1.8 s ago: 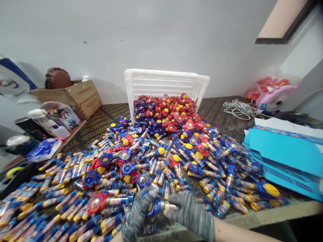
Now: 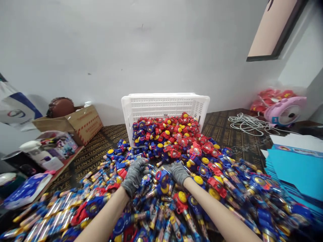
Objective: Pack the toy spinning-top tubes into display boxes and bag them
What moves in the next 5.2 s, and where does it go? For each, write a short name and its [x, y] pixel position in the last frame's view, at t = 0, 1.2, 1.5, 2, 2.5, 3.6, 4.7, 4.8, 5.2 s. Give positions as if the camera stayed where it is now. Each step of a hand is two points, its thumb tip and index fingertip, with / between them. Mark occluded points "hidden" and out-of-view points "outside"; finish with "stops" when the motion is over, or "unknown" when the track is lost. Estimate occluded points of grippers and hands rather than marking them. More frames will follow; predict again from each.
blue spinning-top head: hidden [176, 235] [170, 237] outside outside hidden hidden hidden hidden
printed tube with yellow cap: hidden hidden [202, 240] outside outside hidden hidden hidden hidden
red spinning-top head: hidden hidden hidden hidden hidden hidden [153, 226] [152, 233] outside
printed tube with yellow cap: hidden hidden hidden hidden hidden hidden hidden [185, 213] outside
left hand: [147, 160]/[149, 161] outside/[172, 222] outside/[169, 215] outside outside [173, 162]/[172, 153] [147, 220]/[152, 225] unknown
right hand: [171, 170]/[169, 169] outside/[186, 241] outside/[196, 233] outside outside [213, 211]/[208, 199] [177, 207]/[173, 201] [181, 216]/[176, 206] outside

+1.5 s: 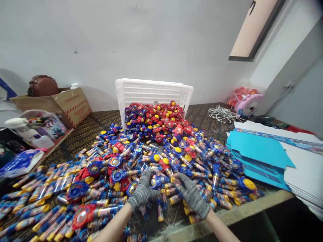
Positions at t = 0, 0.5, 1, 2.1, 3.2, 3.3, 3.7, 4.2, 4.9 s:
blue spinning-top head: [156, 182] [154, 195] [156, 206] hidden hidden hidden hidden hidden hidden
printed tube with yellow cap: [176, 179] [169, 193] [167, 208] hidden hidden hidden hidden hidden hidden
red spinning-top head: hidden hidden hidden hidden [144, 175] [143, 178] [142, 188] [142, 206] [143, 177]
printed tube with yellow cap: hidden hidden hidden hidden hidden [167, 167] [159, 186] [157, 205] hidden
left hand: [160, 191]/[156, 171] [159, 205]/[154, 184] [165, 217]/[162, 199] [160, 139]/[160, 133] [140, 168]/[144, 171] unknown
right hand: [178, 186]/[173, 177] [169, 198]/[166, 189] [166, 215]/[164, 207] [186, 166]/[183, 160] [162, 167]/[159, 163] [164, 169]/[161, 164] [160, 190]/[156, 181] [154, 203]/[157, 216] [154, 184]/[152, 171]

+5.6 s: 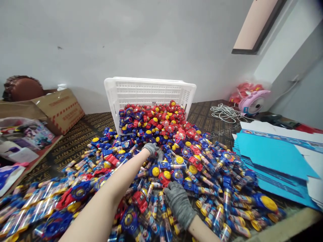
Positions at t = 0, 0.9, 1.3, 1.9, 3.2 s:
red spinning-top head: hidden hidden hidden [147, 197] [137, 230]
printed tube with yellow cap: hidden hidden hidden [169, 196] [157, 230]
left hand: [159, 154]/[159, 149] [158, 222]/[158, 213] unknown
right hand: [167, 193]/[163, 193] [154, 155]/[154, 152] [148, 150]/[149, 147] [170, 200]/[167, 191] [153, 229]/[152, 237]

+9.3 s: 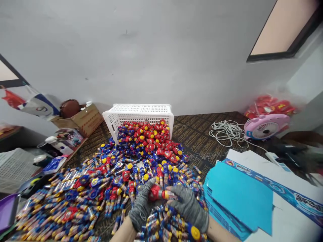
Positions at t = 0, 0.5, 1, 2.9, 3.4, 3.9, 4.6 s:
red spinning-top head: [155, 193] [148, 195] [149, 179] hidden hidden hidden hidden
printed tube with yellow cap: [171, 196] [162, 203] [160, 190] hidden hidden hidden hidden
blue spinning-top head: hidden hidden hidden [155, 158] [156, 163] [155, 167] hidden
printed tube with yellow cap: hidden hidden hidden [170, 157] [165, 164] [165, 168] hidden
left hand: [155, 180]/[155, 181] [150, 186]/[150, 184] [150, 171]/[149, 170] [154, 154]/[153, 155] [155, 157]/[154, 158] [155, 165]/[153, 163] [161, 149]/[158, 147]
right hand: [169, 199]/[166, 189] [157, 201]/[160, 216] [156, 181]/[154, 192] [168, 159]/[167, 156] [164, 167]/[163, 162] [161, 163]/[165, 175] [167, 164]/[165, 162]

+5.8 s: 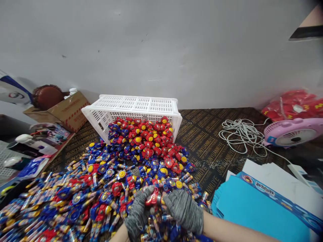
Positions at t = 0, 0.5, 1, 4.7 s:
printed tube with yellow cap: [165, 200] [165, 208] hidden hidden
left hand: [155, 186]/[153, 191] [149, 201]/[145, 194] [133, 165]/[131, 162] unknown
right hand: [164, 204]/[161, 196] [159, 200]/[166, 219] [187, 175]/[188, 181] [171, 175]/[173, 172]

